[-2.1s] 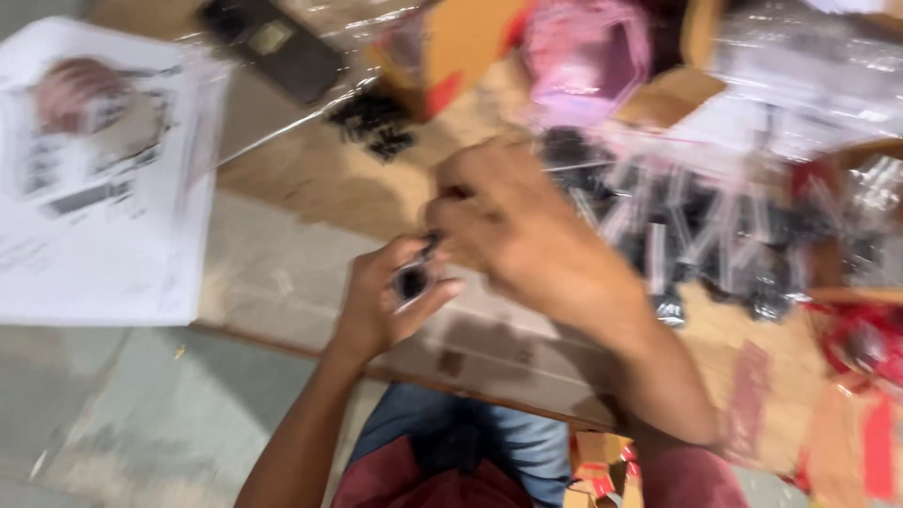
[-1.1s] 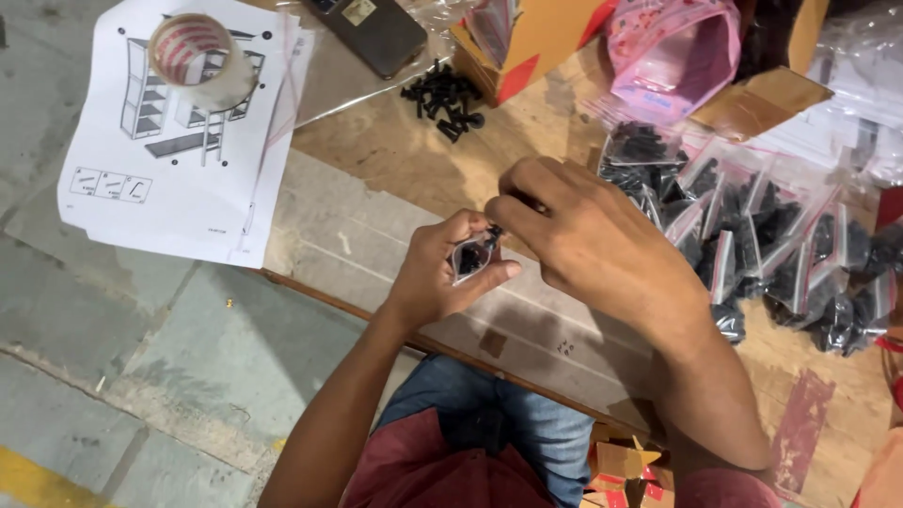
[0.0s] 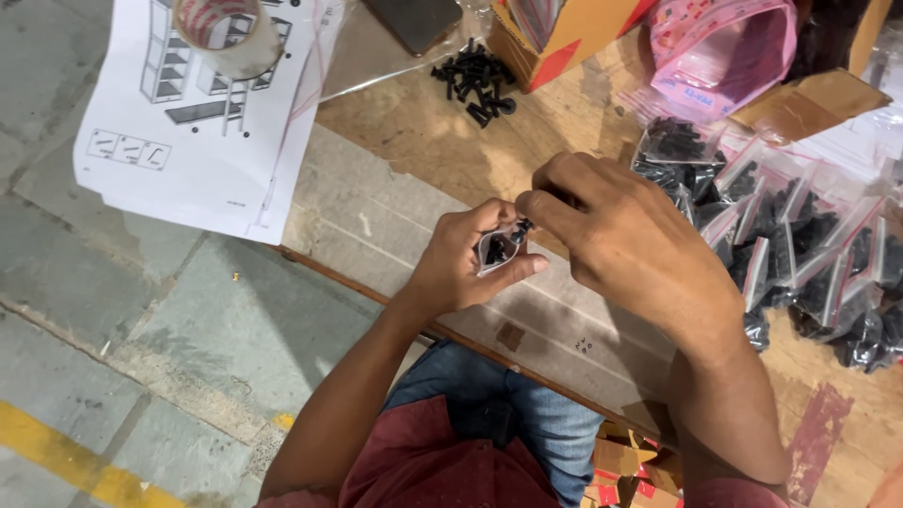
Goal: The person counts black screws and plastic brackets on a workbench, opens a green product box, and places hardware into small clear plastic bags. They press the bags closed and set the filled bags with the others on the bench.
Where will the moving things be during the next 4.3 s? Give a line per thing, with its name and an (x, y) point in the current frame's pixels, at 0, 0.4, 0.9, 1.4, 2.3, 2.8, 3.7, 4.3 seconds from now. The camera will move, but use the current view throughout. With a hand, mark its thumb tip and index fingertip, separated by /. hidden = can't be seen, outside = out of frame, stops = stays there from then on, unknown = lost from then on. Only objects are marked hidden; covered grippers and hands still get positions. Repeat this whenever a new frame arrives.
small clear zip bag of screws: (498, 250) (498, 249) (498, 248) (498, 248) (500, 249) (501, 250) (499, 251) (467, 225)
left hand: (544, 269)/(516, 238) (545, 268)/(512, 244) (547, 270)/(518, 236) (547, 270)/(526, 230) (548, 270)/(529, 227) (547, 268)/(532, 223) (541, 269)/(533, 217) (448, 169)/(477, 159)
right hand: (568, 235)/(528, 198) (562, 237)/(524, 207) (559, 243)/(525, 208) (558, 247)/(513, 207) (563, 247)/(511, 202) (558, 247)/(511, 203) (553, 249)/(517, 209) (593, 210)/(535, 169)

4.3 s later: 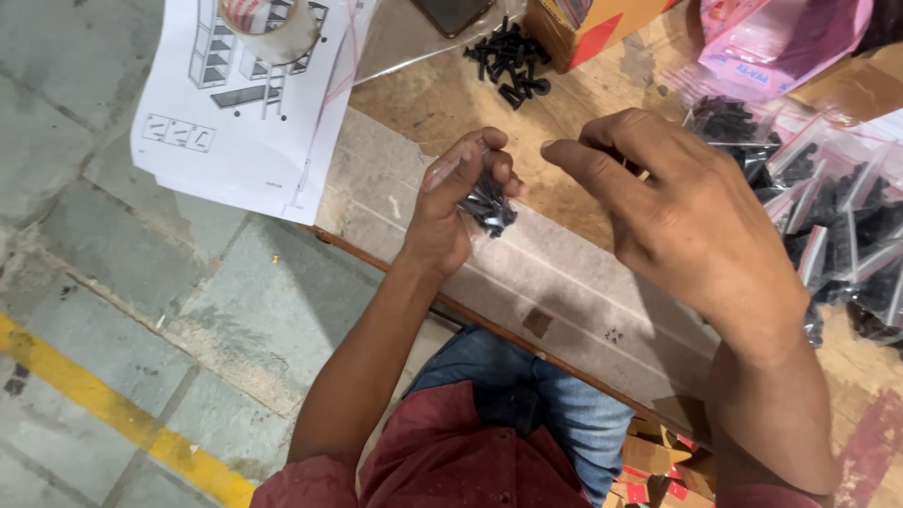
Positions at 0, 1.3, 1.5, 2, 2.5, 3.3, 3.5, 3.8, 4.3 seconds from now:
left hand: (468, 148)/(500, 139) (524, 216)/(505, 163) (525, 218)/(507, 166) (527, 210)/(509, 166) (529, 217)/(515, 171) (521, 230)/(508, 188) stops
right hand: (614, 188)/(554, 143) (500, 106)/(503, 89) (502, 102)/(510, 90) (541, 110)/(533, 97) (513, 164)/(474, 115) (514, 98)/(508, 85) (546, 71)/(559, 38) (527, 83)/(538, 71) (533, 115)/(532, 105)

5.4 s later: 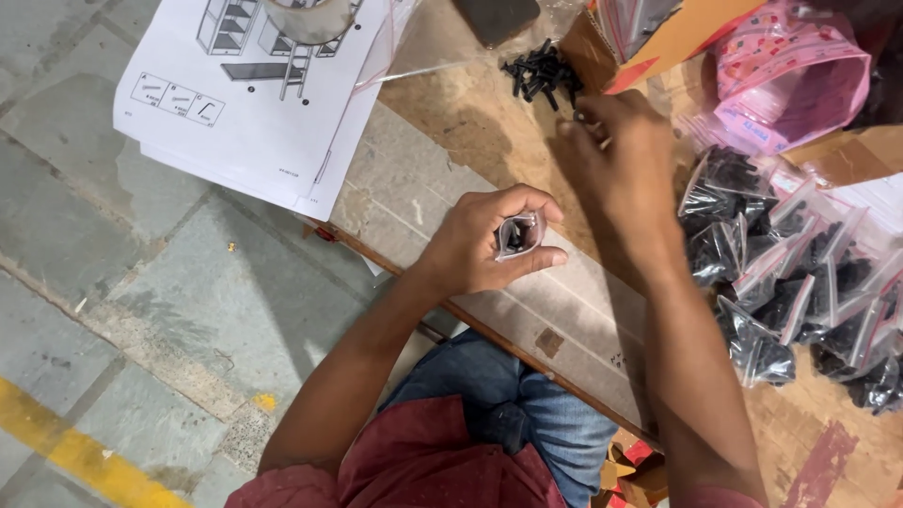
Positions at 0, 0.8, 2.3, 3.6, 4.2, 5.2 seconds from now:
black screw: hidden hidden hidden hidden (512, 115) (530, 150)
right hand: (566, 128)/(575, 112) (557, 82)/(564, 75) (630, 129)/(617, 117) (529, 105)/(542, 98) (592, 176)/(588, 170) (533, 164)/(526, 142)

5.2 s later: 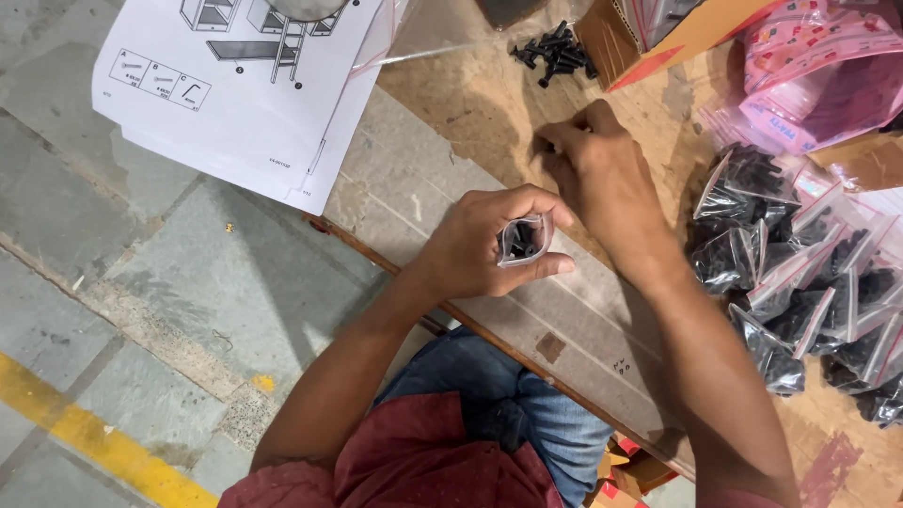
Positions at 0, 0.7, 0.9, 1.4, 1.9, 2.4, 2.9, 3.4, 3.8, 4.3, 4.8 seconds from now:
small clear zip bag of screws: (522, 240) (522, 241) (521, 243) (520, 240) (518, 232) (512, 233) (514, 238) (519, 235) (539, 209) (566, 193) (536, 199)
pair of black screws: hidden hidden hidden (608, 79) (616, 181) (559, 210) (522, 229) hidden hidden hidden hidden
left hand: (569, 273)/(563, 223) (569, 274)/(563, 223) (566, 274)/(560, 226) (568, 271)/(561, 223) (568, 265)/(561, 222) (561, 265)/(555, 211) (565, 270)/(560, 217) (569, 265)/(549, 149) (527, 195)/(528, 179) (551, 175)/(552, 155) (548, 202)/(540, 145)
right hand: (547, 160)/(540, 136) (551, 72)/(553, 50) (554, 80)/(550, 48) (608, 82)/(599, 65) (618, 186)/(620, 174) (614, 225)/(571, 189) (573, 267)/(533, 216) (576, 247)/(529, 212) (584, 215)/(558, 192) (618, 185)/(622, 156) (578, 204)/(573, 183)

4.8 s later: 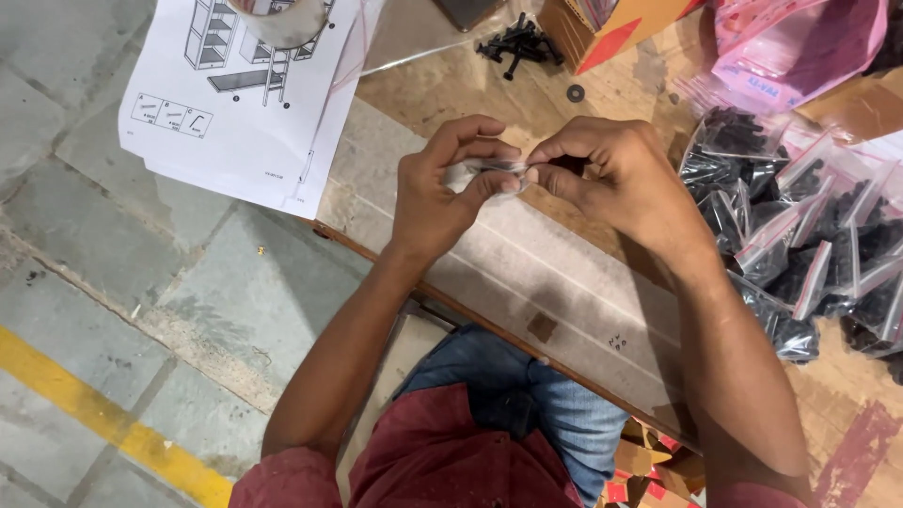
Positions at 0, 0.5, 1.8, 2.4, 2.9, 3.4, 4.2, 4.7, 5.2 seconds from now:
small clear zip bag of screws: (502, 176) (509, 179) (517, 180) (516, 179) (518, 182) (517, 182) (516, 188) (530, 222) (617, 349)
left hand: (515, 178)/(500, 126) (511, 176)/(487, 131) (509, 176)/(463, 154) (498, 174)/(454, 147) (505, 178)/(457, 163) (501, 176)/(450, 154) (501, 186)/(496, 170) (522, 271)/(537, 203) (605, 364)/(622, 294)
right hand: (541, 176)/(535, 156) (542, 173)/(541, 158) (536, 183)/(530, 165) (535, 178)/(534, 160) (540, 185)/(534, 170) (532, 185)/(522, 169) (534, 183)/(523, 166) (586, 239)/(574, 215) (644, 370)/(656, 336)

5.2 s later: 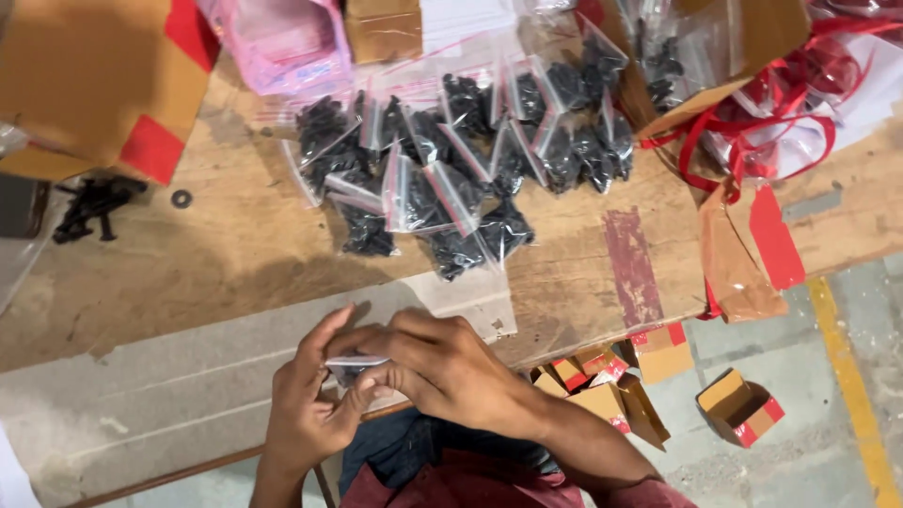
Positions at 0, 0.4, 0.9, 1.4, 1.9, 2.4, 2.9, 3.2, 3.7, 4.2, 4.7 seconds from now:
small clear zip bag of screws: (358, 371) (436, 346) (531, 294) (518, 208) (523, 217) (534, 220) (554, 221) (561, 228) (548, 245) (464, 303) (430, 336)
left hand: (381, 376)/(346, 310) (394, 393)/(375, 324) (390, 385)/(375, 320) (386, 387)/(373, 325) (382, 388)/(368, 327) (384, 390)/(371, 333) (388, 385)/(374, 325) (384, 383)/(370, 324) (383, 387)/(370, 327) (442, 368)/(394, 285) (408, 333)/(408, 335)
right hand: (378, 378)/(358, 347) (477, 363)/(449, 336) (574, 303)/(543, 273) (513, 220)/(515, 204) (514, 239)/(518, 220) (548, 230)/(550, 229) (588, 221)/(586, 223) (593, 226)/(592, 227) (581, 226)/(586, 235) (486, 282)/(495, 281) (459, 291)/(476, 209)

